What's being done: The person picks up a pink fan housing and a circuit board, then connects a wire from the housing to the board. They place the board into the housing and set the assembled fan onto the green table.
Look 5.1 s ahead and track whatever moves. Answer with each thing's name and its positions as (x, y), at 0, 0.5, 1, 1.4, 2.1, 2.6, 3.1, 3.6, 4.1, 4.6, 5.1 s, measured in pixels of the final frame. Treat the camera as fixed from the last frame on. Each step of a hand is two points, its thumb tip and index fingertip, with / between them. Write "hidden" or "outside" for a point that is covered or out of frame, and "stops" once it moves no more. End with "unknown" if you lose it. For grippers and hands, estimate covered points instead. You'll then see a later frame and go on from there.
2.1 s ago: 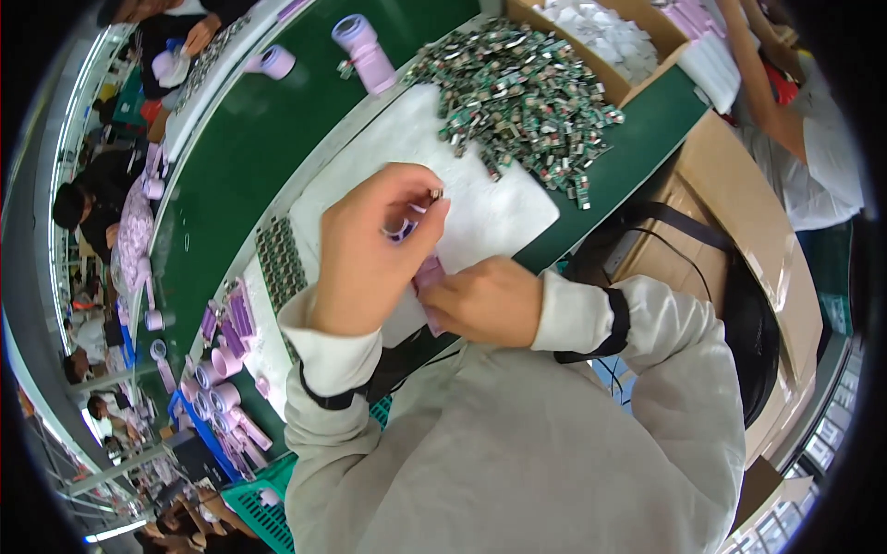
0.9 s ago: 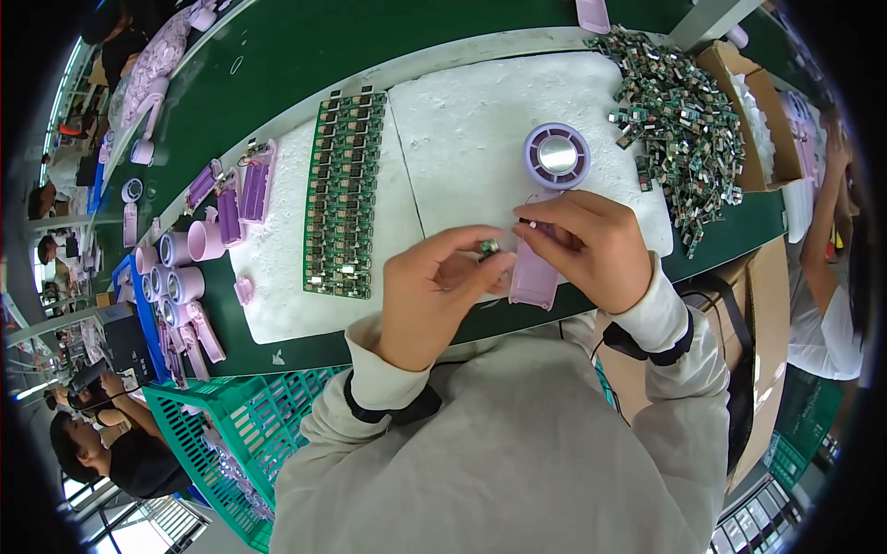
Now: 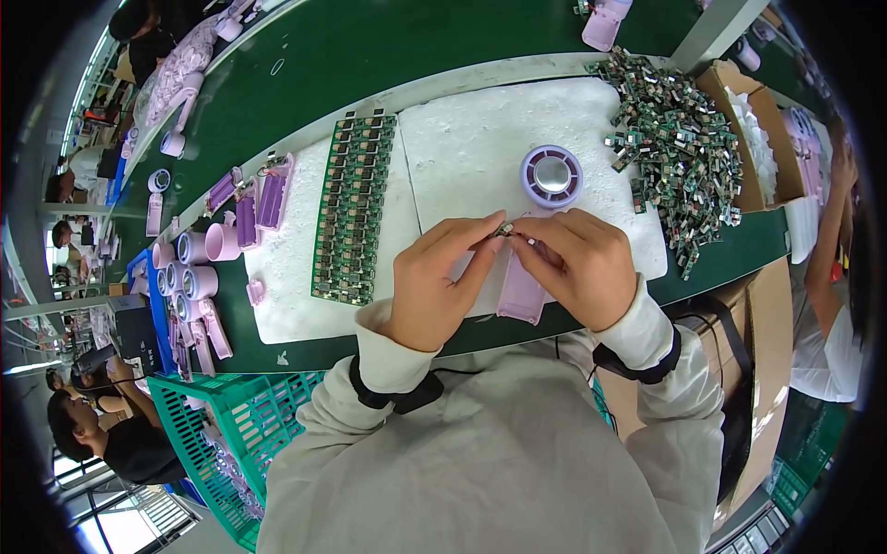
pink fan housing: (535, 233) (539, 233) (530, 256) (519, 240) (535, 250) (531, 253) (533, 241) (531, 209) outside stops
small green circuit board: (503, 230) (503, 223) (514, 230) (488, 206) (512, 227) (514, 233) (517, 212) (510, 105) (494, 3) stops
pink fan housing: (155, 201) (155, 201) (155, 201) (155, 201) (155, 201) (155, 201) (155, 201) (155, 201) (155, 201) (198, 141) (559, 231)
left hand: (492, 247)/(500, 211) (496, 248)/(504, 213) (499, 257)/(513, 220) (483, 240)/(483, 198) (509, 250)/(519, 214) (507, 257)/(521, 223) (508, 247)/(525, 209) (468, 271)/(467, 235) (228, 148)/(224, 126) (198, 163)/(197, 167) (460, 231)/(452, 227)
right hand: (526, 248)/(527, 234) (526, 243)/(530, 229) (526, 260)/(526, 246) (533, 255)/(518, 230) (559, 244)/(556, 228) (557, 253)/(553, 238) (538, 252)/(541, 233) (507, 275)/(492, 192) (548, 232)/(537, 187) (650, 268)/(657, 240) (524, 280)/(524, 236)

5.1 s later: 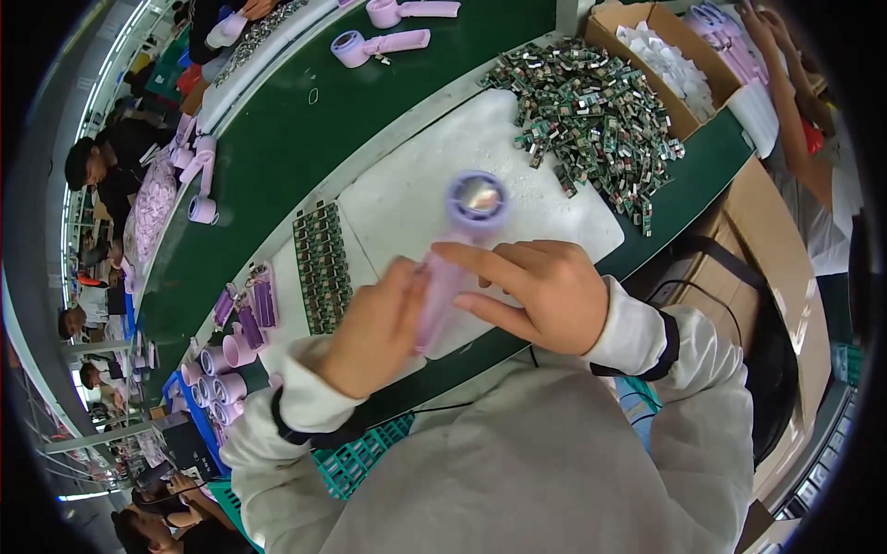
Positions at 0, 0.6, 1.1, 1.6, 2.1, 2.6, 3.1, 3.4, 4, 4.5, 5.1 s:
pink fan housing: (455, 256) (515, 267) (522, 273) (523, 258) (491, 278) (493, 274) (494, 285) (496, 293) (467, 289) (459, 295) (456, 303)
small green circuit board: hidden hidden hidden (436, 256) (448, 281) (454, 293) (463, 301) (467, 297) (433, 298) (438, 302) (441, 312)
left hand: (411, 280)/(407, 278) (445, 292)/(436, 284) (526, 151)/(517, 125) (411, 258)/(423, 233) (455, 286)/(457, 257) (464, 299)/(464, 263) (467, 301)/(469, 275) (475, 303)/(474, 276) (467, 291)/(464, 262) (474, 298)/(471, 270) (480, 307)/(478, 279)
right hand: (478, 300)/(461, 263) (500, 275)/(498, 261) (481, 283)/(478, 273) (496, 278)/(486, 270) (496, 289)/(486, 277) (500, 286)/(492, 273) (500, 290)/(496, 280) (504, 296)/(499, 285) (507, 290)/(495, 277) (506, 276)/(501, 267) (508, 295)/(503, 283)

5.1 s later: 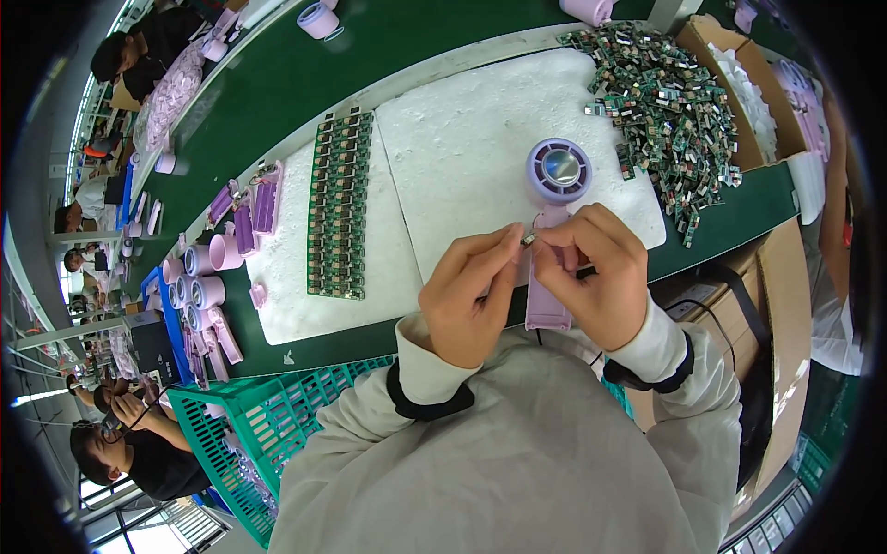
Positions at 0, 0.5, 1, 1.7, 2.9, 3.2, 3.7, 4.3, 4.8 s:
pink fan housing: (553, 231) (554, 227) outside outside stops
small green circuit board: (528, 237) (502, 255) outside outside stops
pink fan housing: (320, 18) (320, 18) (320, 18) (320, 18) outside outside outside (523, 171) (509, 196)
left hand: (510, 261)/(520, 230) (517, 288)/(500, 226) (458, 48)/(427, 41) (599, 18)/(583, 13) (397, 3)/outside (372, 6)/outside outside (476, 141)/(508, 129) (576, 83)/(565, 69)
right hand: (545, 257)/(545, 242) (535, 255)/(535, 241) (526, 255)/(517, 245) (503, 246)/(507, 241) unknown

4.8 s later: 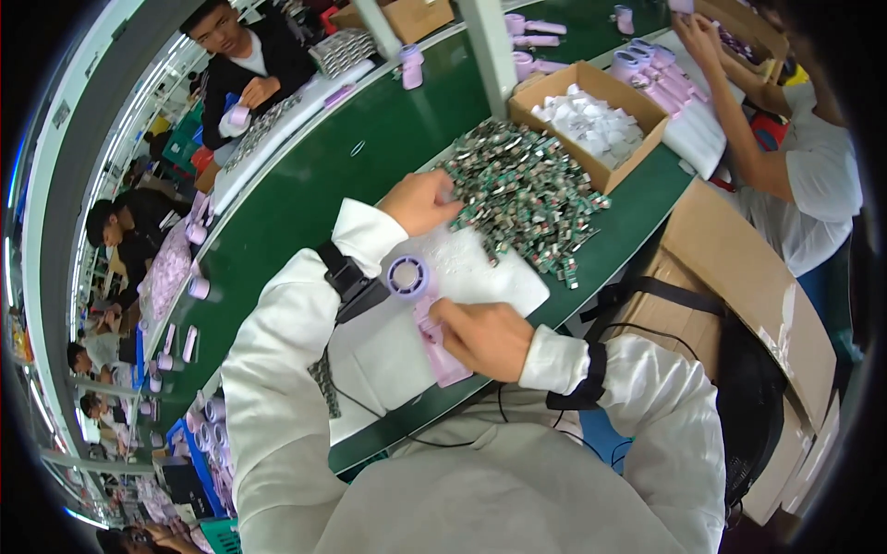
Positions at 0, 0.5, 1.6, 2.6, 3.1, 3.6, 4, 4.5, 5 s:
small green circuit board: hidden (363, 279) hidden (392, 335) (408, 324) (429, 353) (447, 376) (393, 333) (408, 331)
left hand: (452, 208)/(442, 199) (360, 294)/(353, 271) (459, 396)/(458, 375) (408, 340)/(392, 322) (415, 327)/(401, 314) (421, 332)/(411, 316) (449, 380)/(442, 361) (406, 349)/(399, 329) (405, 348)/(399, 322)
right hand: (445, 335)/(438, 314) (444, 351)/(418, 327) (450, 348)/(414, 335) (429, 331)/(415, 322) (433, 329)/(421, 317) (435, 328)/(426, 317) (433, 331)/(424, 321) (428, 332)/(417, 323) (427, 331)/(416, 321)

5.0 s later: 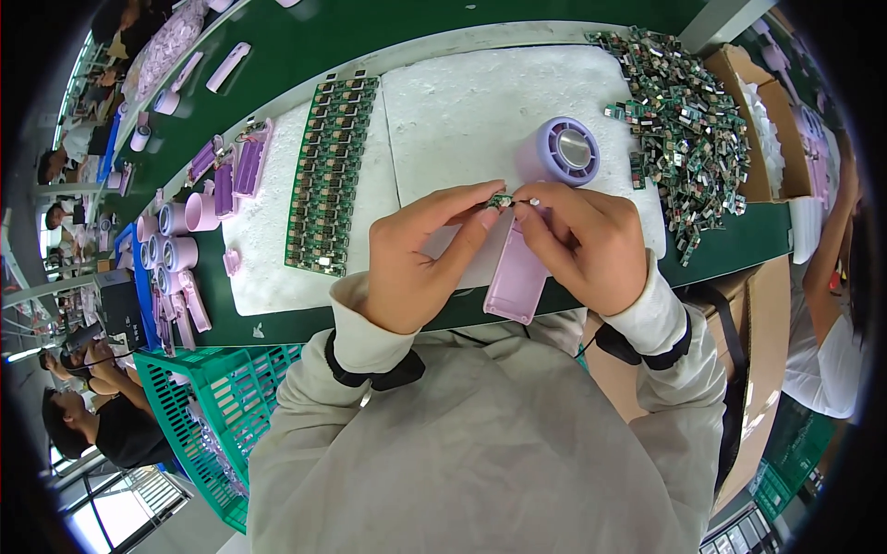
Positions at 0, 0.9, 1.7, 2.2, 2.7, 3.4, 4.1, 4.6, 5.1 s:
pink fan housing: (536, 222) (548, 233) (553, 202) (554, 201) (558, 203) (528, 195) (547, 52) outside outside
small green circuit board: (499, 201) (534, 199) (518, 181) (525, 185) (534, 192) hidden hidden outside outside
left hand: (483, 221)/(494, 183) (508, 222)/(525, 183) (505, 211)/(515, 170) (507, 209)/(519, 169) (512, 217)/(527, 177) (524, 287)/(531, 197) (536, 47)/(529, 34) outside outside
right hand: (527, 216)/(523, 196) (541, 221)/(544, 208) (546, 214)/(532, 193) (557, 206)/(554, 186) (547, 212)/(550, 196) (531, 213)/(528, 195) (513, 229)/(505, 218) (501, 232)/(499, 221) (523, 176)/(515, 154)

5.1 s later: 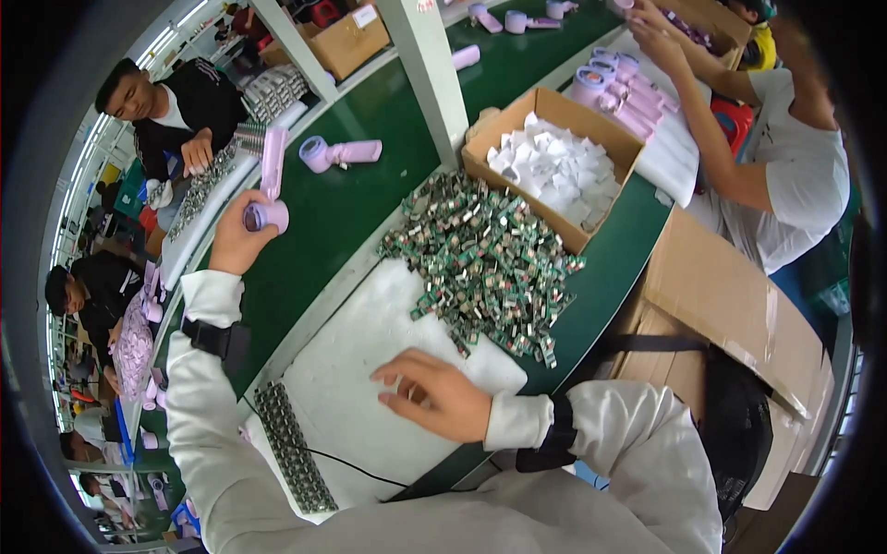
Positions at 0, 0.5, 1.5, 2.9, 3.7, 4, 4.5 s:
pink fan housing: (269, 190) (377, 401) (378, 400) (408, 421) stops
small green circuit board: hidden hidden (348, 302) (435, 481) (368, 437) (374, 439) (378, 448)
left hand: (271, 233)/(261, 207) (337, 400)/(354, 392) (347, 316)/(344, 298) (433, 489)/(428, 477) (385, 446)/(372, 430) (388, 443)/(371, 429) (387, 449)/(373, 441)
right hand: (385, 408)/(377, 393) (393, 427)/(362, 371) (397, 423)/(368, 400) (409, 434)/(390, 430) stops

